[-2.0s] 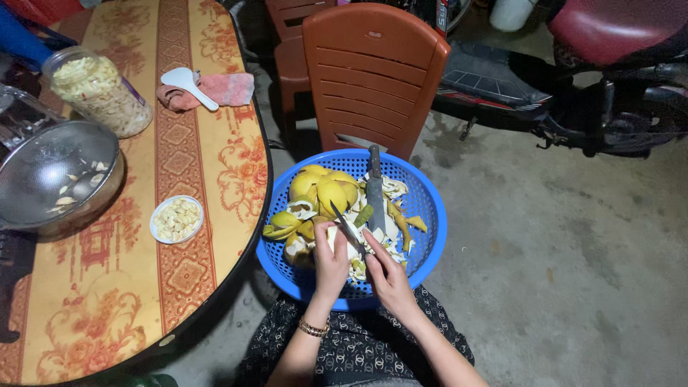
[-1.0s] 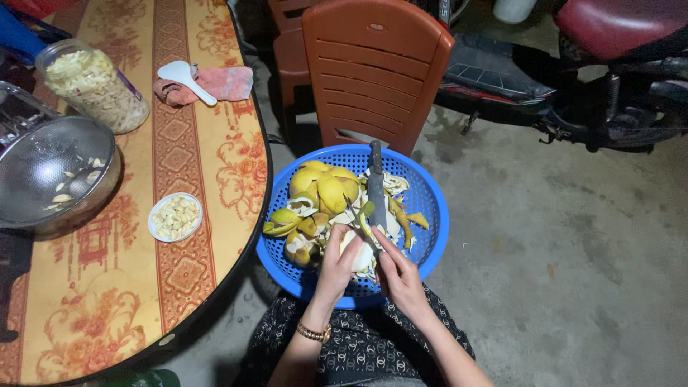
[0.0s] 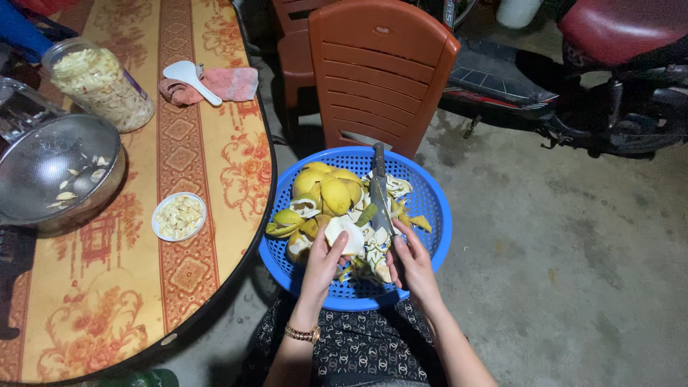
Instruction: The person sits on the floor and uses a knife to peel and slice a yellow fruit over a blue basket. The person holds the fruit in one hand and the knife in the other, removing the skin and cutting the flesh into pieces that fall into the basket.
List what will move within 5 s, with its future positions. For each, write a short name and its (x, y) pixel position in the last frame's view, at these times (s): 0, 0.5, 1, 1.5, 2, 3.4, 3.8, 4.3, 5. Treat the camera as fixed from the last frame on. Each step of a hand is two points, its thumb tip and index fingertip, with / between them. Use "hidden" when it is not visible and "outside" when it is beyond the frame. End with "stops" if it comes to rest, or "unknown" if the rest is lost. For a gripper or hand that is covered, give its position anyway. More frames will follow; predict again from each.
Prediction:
small dark-bladed paring knife: (389, 224) (377, 241) (375, 244) (369, 265) (366, 250) (370, 252) (368, 243) (372, 242) (398, 217)
piece of yellow fruit with white flesh: (345, 235) (345, 240) (348, 244) (333, 246) (337, 241) (335, 235) (344, 237) (343, 235) (364, 253)
left hand: (346, 232)/(345, 219) (355, 241)/(340, 233) (356, 245)/(346, 241) (340, 244)/(337, 237) (338, 242)/(339, 235) (343, 235)/(341, 227) (343, 238)/(346, 231) (343, 238)/(344, 230) (358, 260)/(359, 257)
right hand: (398, 238)/(392, 222) (392, 257)/(377, 242) (390, 261)/(372, 243) (382, 287)/(382, 259) (377, 268)/(379, 236) (381, 268)/(379, 240) (379, 260)/(377, 232) (384, 263)/(381, 235) (406, 225)/(399, 210)

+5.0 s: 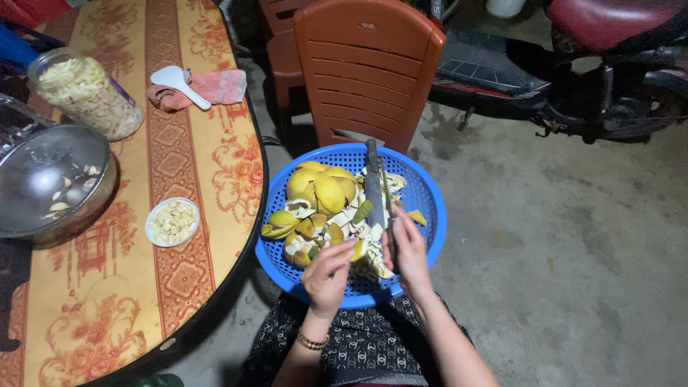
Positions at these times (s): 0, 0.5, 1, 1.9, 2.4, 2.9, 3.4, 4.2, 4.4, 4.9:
small dark-bladed paring knife: (389, 213) (360, 245) (365, 259) (368, 256) (365, 245) (365, 242) (383, 226) (359, 259) (361, 268) (351, 240)
piece of yellow fruit with white flesh: (356, 250) (324, 228) (326, 233) (326, 231) (340, 239) (348, 255) (340, 232) (320, 228) (322, 229) (328, 236)
left hand: (350, 257)/(351, 254) (327, 223)/(328, 215) (332, 231)/(331, 225) (332, 227)/(330, 222) (346, 231)/(348, 226) (348, 249)/(348, 250) (339, 229)/(338, 223) (319, 226)/(319, 223) (317, 225)/(316, 223) (331, 231)/(328, 228)
right hand: (397, 221)/(390, 206) (372, 265)/(368, 239) (376, 275)/(377, 245) (379, 270)/(379, 242) (380, 266)/(375, 239) (382, 249)/(368, 246) (390, 245)/(386, 226) (371, 280)/(367, 252) (372, 287)/(369, 258) (363, 259)/(364, 230)

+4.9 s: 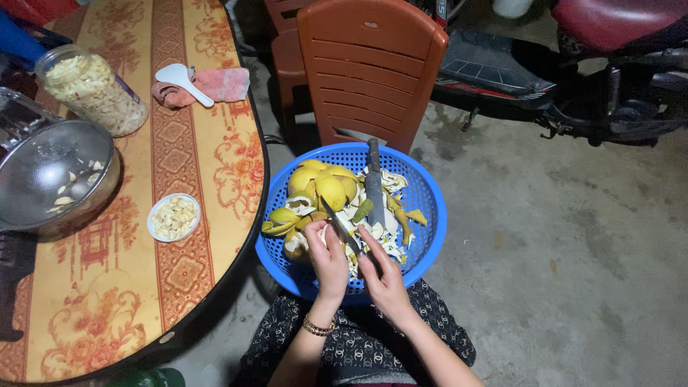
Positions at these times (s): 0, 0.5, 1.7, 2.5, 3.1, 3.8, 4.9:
small dark-bladed paring knife: (349, 239) (363, 244) (378, 226) (370, 235) (367, 260) (369, 245) (363, 234)
piece of yellow fruit with white flesh: (327, 234) (338, 235) (343, 246) (349, 237) (332, 230) (349, 242) (351, 245)
left hand: (330, 230)/(327, 227) (343, 232)/(343, 230) (350, 239)/(339, 222) (355, 246)/(351, 233) (340, 239)/(322, 222) (356, 249)/(351, 231) (357, 249)/(358, 235)
right hand: (361, 258)/(362, 229) (373, 261)/(375, 232) (388, 247)/(380, 224) (382, 254)/(372, 237) (381, 278)/(376, 251) (380, 265)/(382, 235) (378, 254)/(373, 234)

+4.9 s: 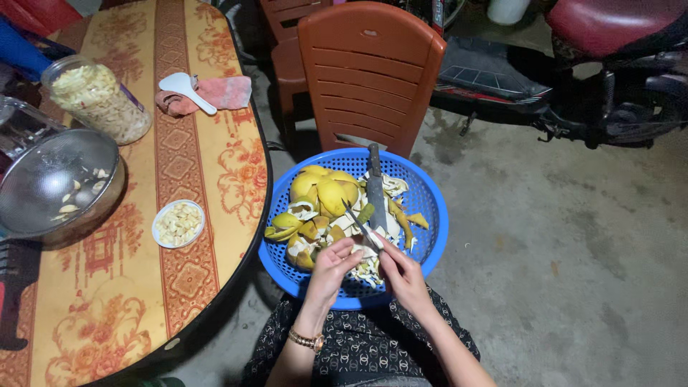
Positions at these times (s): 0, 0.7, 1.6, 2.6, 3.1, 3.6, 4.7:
small dark-bladed paring knife: (368, 238) (369, 247) (364, 246) (373, 247) (387, 234) (364, 255) (382, 256)
piece of yellow fruit with white flesh: (356, 248) (340, 229) (344, 241) (356, 252) (348, 234) (334, 234) (351, 236)
left hand: (362, 252)/(362, 238) (340, 236)/(334, 220) (354, 248)/(353, 233) (361, 253)/(361, 242) (351, 242)/(345, 225) (343, 238)/(334, 223) (360, 241)/(359, 229)
right hand: (383, 257)/(377, 237) (378, 260)/(377, 232) (376, 263)/(375, 235) (385, 262)/(379, 240) (396, 247)/(389, 235) (375, 275)/(375, 250) (394, 275)/(394, 246)

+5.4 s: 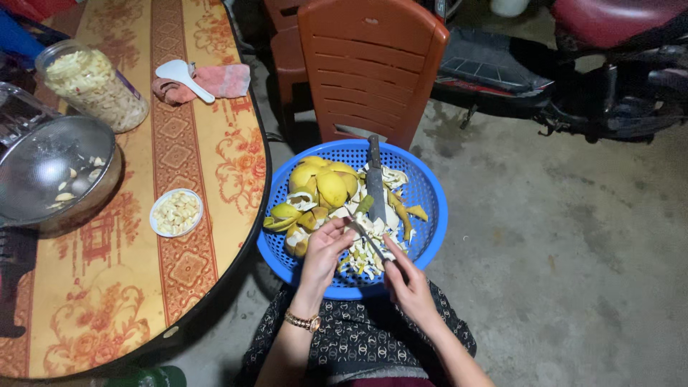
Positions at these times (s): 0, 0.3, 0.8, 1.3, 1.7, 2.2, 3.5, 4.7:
small dark-bladed paring knife: (374, 246) (373, 237) (363, 223) (382, 226) (374, 235) (367, 243) (386, 227) (371, 257)
piece of yellow fruit with white flesh: (347, 227) (357, 231) (350, 228) (359, 222) (353, 229) (340, 225) (349, 233) (344, 241)
left hand: (352, 232)/(353, 220) (363, 237)/(361, 226) (362, 233)/(357, 221) (358, 225)/(362, 212) (357, 233)/(355, 222) (347, 231)/(343, 219) (353, 239)/(352, 229) (352, 242)/(351, 241)
right hand: (386, 264)/(384, 237) (382, 249)/(375, 227) (375, 243)/(377, 220) (394, 230)/(378, 227) (386, 251)/(376, 229) (378, 264)/(378, 232) (393, 234)/(383, 222) (380, 274)/(381, 244)

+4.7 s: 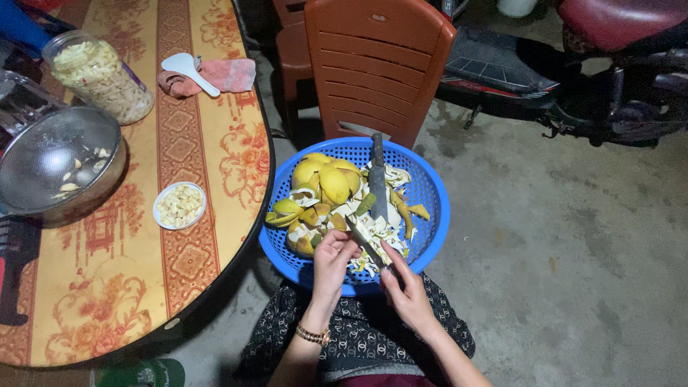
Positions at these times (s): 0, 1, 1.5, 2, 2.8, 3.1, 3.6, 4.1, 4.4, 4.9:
small dark-bladed paring knife: (374, 255) (372, 235) (369, 230) (371, 224) (387, 231) (374, 234) (365, 252) (368, 261) (371, 262) (365, 237)
piece of yellow fruit with white flesh: (347, 239) (361, 249) (360, 244) (362, 243) (346, 234) (338, 229) (336, 229) (339, 223) (341, 228) (359, 238)
left hand: (355, 240)/(354, 239) (363, 251)/(360, 250) (355, 248)/(355, 247) (357, 246)/(360, 244) (346, 236)/(345, 231) (342, 231)/(336, 224) (341, 232)/(338, 226) (340, 231)/(337, 228) (343, 234)/(340, 231) (355, 243)/(353, 239)
right hand: (382, 272)/(384, 242) (381, 247)/(372, 232) (380, 247)/(373, 229) (379, 240)/(377, 221) (388, 238)/(385, 216) (378, 248)/(373, 223) (373, 272)/(368, 247) (376, 282)/(375, 256) (379, 283)/(379, 256) (372, 253)/(372, 223)

